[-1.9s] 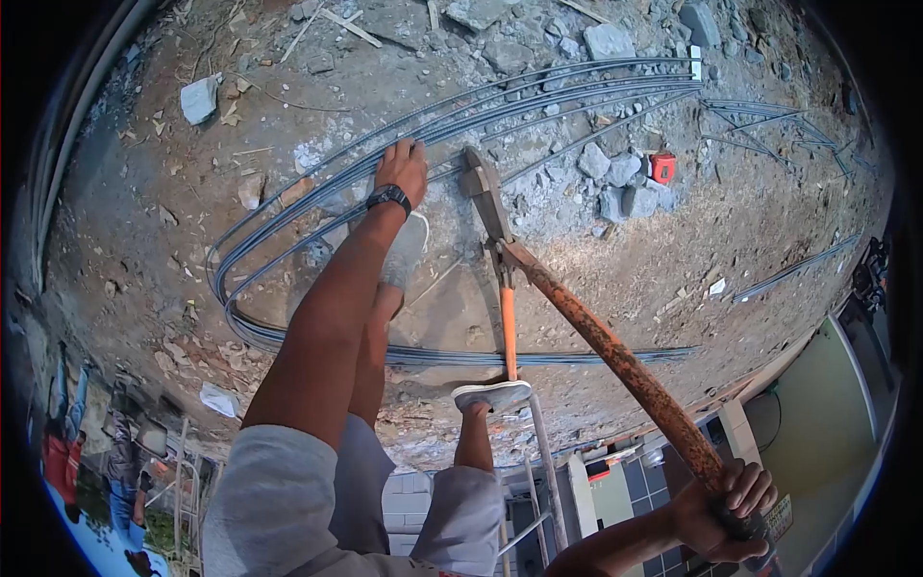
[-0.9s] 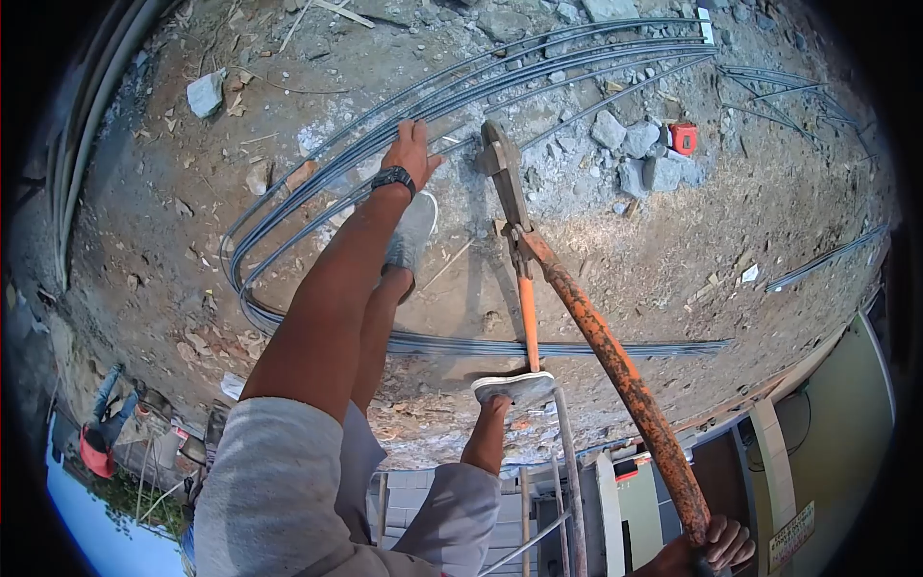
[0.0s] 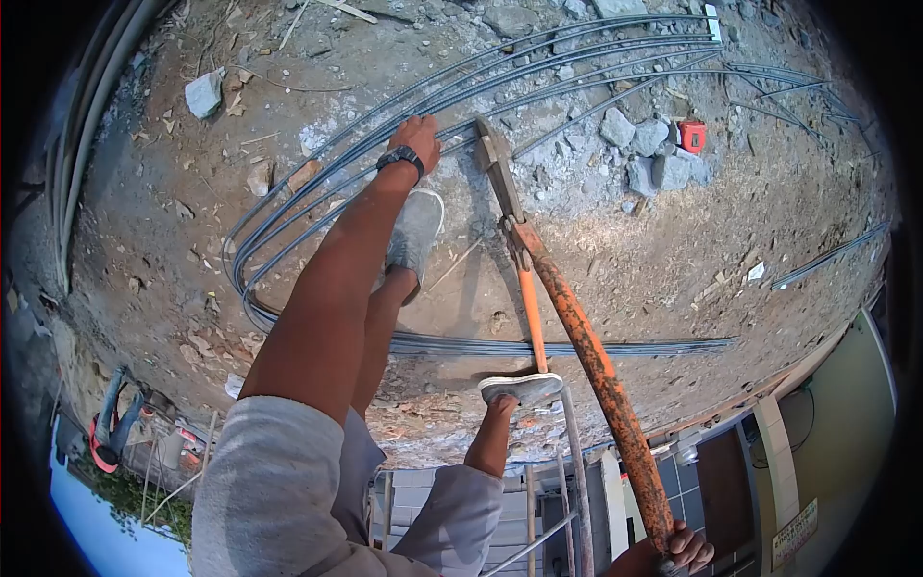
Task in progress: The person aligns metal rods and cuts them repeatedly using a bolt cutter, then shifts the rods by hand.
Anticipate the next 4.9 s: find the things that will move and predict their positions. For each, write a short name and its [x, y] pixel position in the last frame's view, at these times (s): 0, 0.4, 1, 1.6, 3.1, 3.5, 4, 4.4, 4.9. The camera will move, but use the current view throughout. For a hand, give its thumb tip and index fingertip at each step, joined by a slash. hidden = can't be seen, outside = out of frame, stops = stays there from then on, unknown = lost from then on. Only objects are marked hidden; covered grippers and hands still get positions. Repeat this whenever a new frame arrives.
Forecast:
orange long-handled bolt cutter: [560, 293] [559, 300] [566, 319] [540, 353] [600, 465] [576, 399] [582, 428] [556, 411] [564, 410]
left hand: [436, 143]/[429, 127] [440, 152]/[435, 142] [449, 185]/[436, 148] [490, 262]/[466, 244] [587, 501]/[585, 507] [582, 452]/[578, 457] [570, 459]/[568, 468] [560, 441]/[558, 449] [558, 437]/[557, 445]
right hand: outside/[702, 554] outside/[681, 562] outside/[599, 565] [560, 576]/[575, 567] [573, 537]/[567, 530] [580, 487]/[578, 479] [569, 487]/[567, 481] [552, 464]/[551, 458] [549, 460]/[549, 452]

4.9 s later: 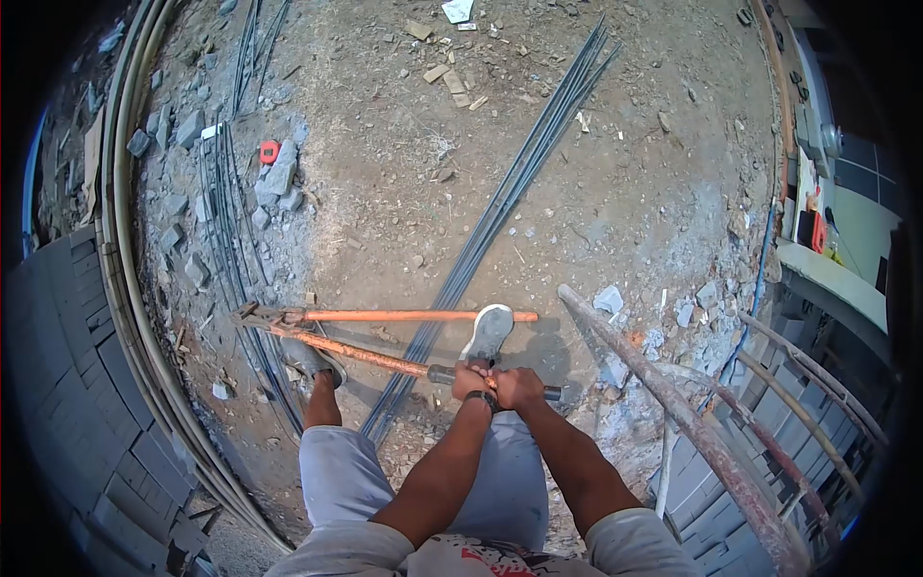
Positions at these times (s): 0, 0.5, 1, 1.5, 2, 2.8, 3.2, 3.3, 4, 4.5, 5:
orange long-handled bolt cutter: [353, 352] [361, 340] [336, 346] [170, 409] [90, 465] [196, 373] [242, 327] [241, 327] [231, 337] stops
left hand: [464, 362]/[470, 371] [475, 327]/[481, 331] [472, 354]/[472, 359] [245, 445]/[259, 453] [101, 426]/[101, 428] [195, 373]/[197, 362] [252, 360]/[251, 354] [248, 350]/[247, 342] [254, 340]/[243, 330] [256, 334]/[248, 325] [261, 340]/[254, 327]
right hand: [494, 389]/[498, 380] [502, 347]/[507, 343] [513, 394]/[514, 382] outside/[208, 556] unknown

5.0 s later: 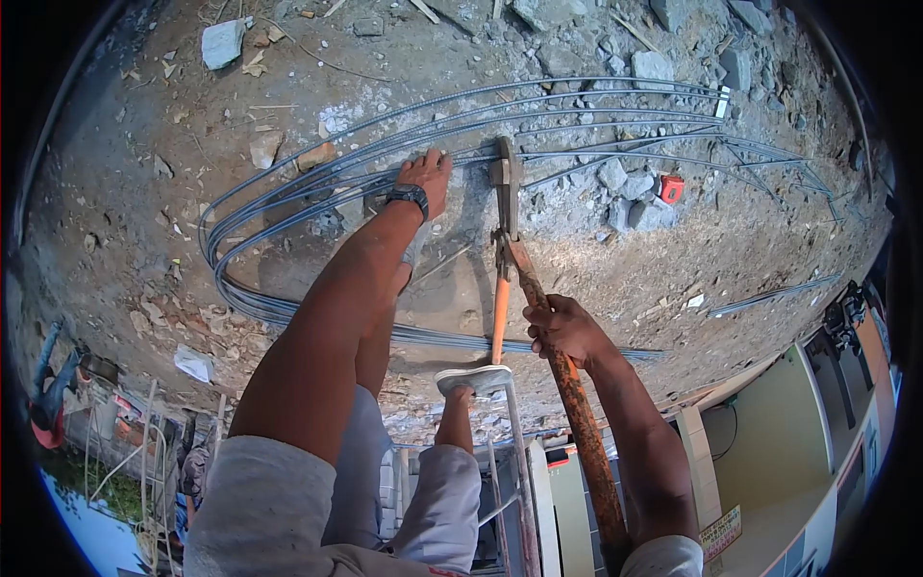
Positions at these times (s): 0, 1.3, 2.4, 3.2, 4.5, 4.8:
orange long-handled bolt cutter: [534, 293] [564, 473] [566, 473] [551, 440] [530, 361] [540, 372]
bundle of bent steel rods: [353, 176] [373, 148] stops
left hand: [435, 191]/[445, 156] [562, 528]/[555, 533] [539, 474]/[532, 482] [523, 455]/[521, 464] [532, 417]/[527, 421] [548, 407]/[540, 415]
right hand: [526, 314]/[531, 315] [522, 568]/[527, 556] [541, 527]/[539, 520] [519, 482]/[520, 474] [522, 436]/[524, 432] [526, 475]/[529, 477]

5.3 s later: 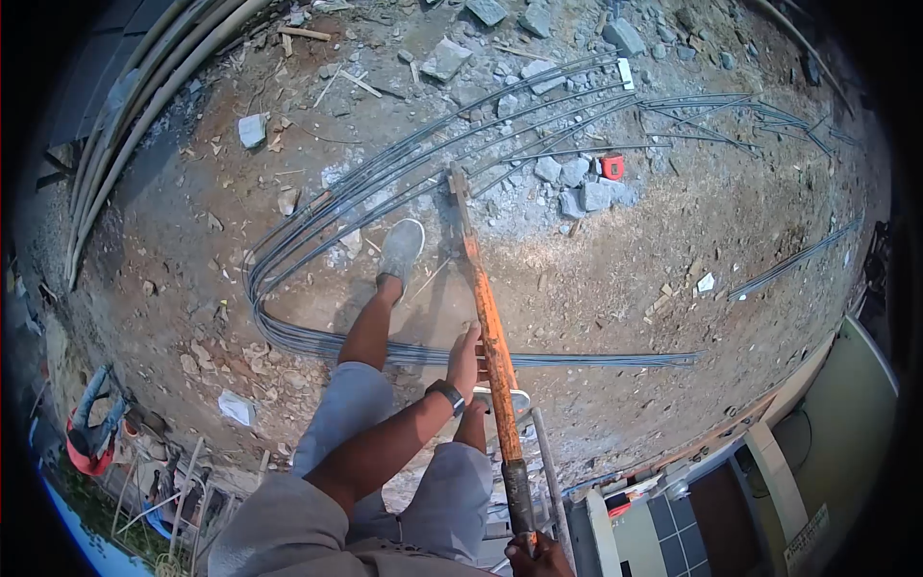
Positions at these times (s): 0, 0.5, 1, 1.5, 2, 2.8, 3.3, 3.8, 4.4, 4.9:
orange long-handled bolt cutter: [485, 299] [470, 271] [469, 262] [479, 274] [488, 284] [523, 380] [525, 386] [533, 396] [515, 342] [504, 352]
left hand: [476, 324]/[488, 340] [419, 176]/[417, 153] [428, 188]/[434, 163] unknown
right hand: [510, 550]/[517, 550] [499, 494]/[505, 507] [517, 488]/[525, 502] unknown

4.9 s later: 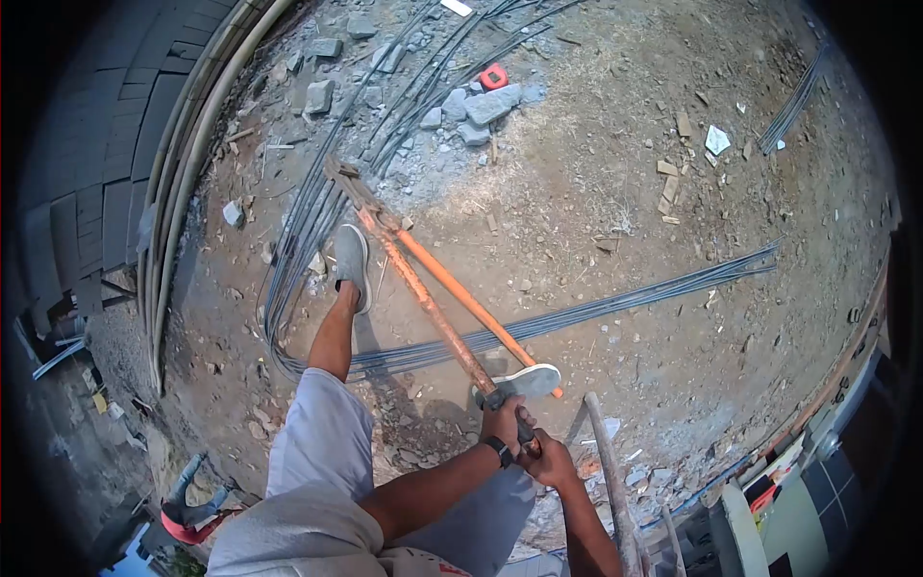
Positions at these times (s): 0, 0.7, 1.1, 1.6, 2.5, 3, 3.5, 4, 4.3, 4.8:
orange long-handled bolt cutter: [423, 296] [212, 212] [288, 211] [319, 209] [312, 213] [280, 191] [388, 241] [344, 239] [346, 268] [387, 301]
bundle of bent steel rods: [306, 224] [306, 224] [297, 230] [315, 231] [312, 228] [324, 229] [311, 232] stops
left hand: [520, 397]/[518, 400] [210, 266]/[231, 305] [305, 194]/[300, 190] [330, 192]/[325, 173] [339, 193]/[336, 175] [346, 198]/[341, 176] [336, 198]/[338, 176] [364, 342]/[398, 365] [442, 397]/[443, 402] [479, 414]/[476, 434]
right hand: [520, 453]/[529, 438] [112, 368]/[140, 399] [158, 334]/[173, 374] [181, 288]/[187, 330] [167, 294]/[171, 356] [135, 240]/[115, 296] [344, 415]/[396, 437] [362, 474]/[401, 485] [410, 474]/[442, 466] [471, 466]/[489, 455]

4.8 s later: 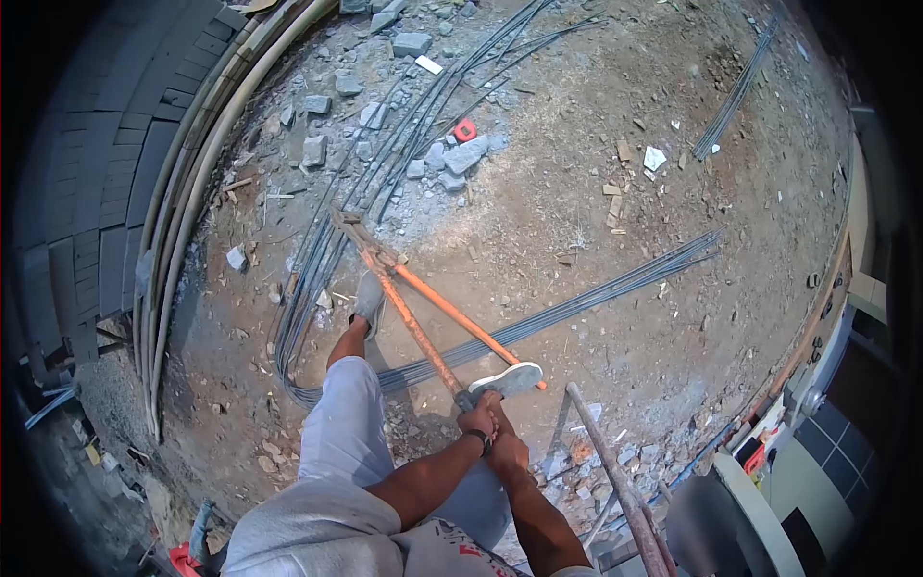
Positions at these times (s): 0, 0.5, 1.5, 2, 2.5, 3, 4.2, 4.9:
orange long-handled bolt cutter: [408, 320] [425, 313] [436, 311] [345, 287] [171, 221] [225, 232] [200, 221] [240, 228]
left hand: [487, 396]/[488, 411] [508, 388]/[509, 400] [519, 372]/[519, 381] [405, 369]/[415, 383] [222, 198]/[222, 208] [281, 254]/[304, 263] [222, 215]/[239, 224] [271, 249]/[279, 259]
right hand: [488, 436]/[499, 428] [517, 433]/[524, 432] [526, 404]/[531, 400] [411, 461]/[403, 442] [136, 201]/[136, 216] [168, 262]/[197, 275] [157, 236]/[165, 241] [190, 349]/[218, 323]

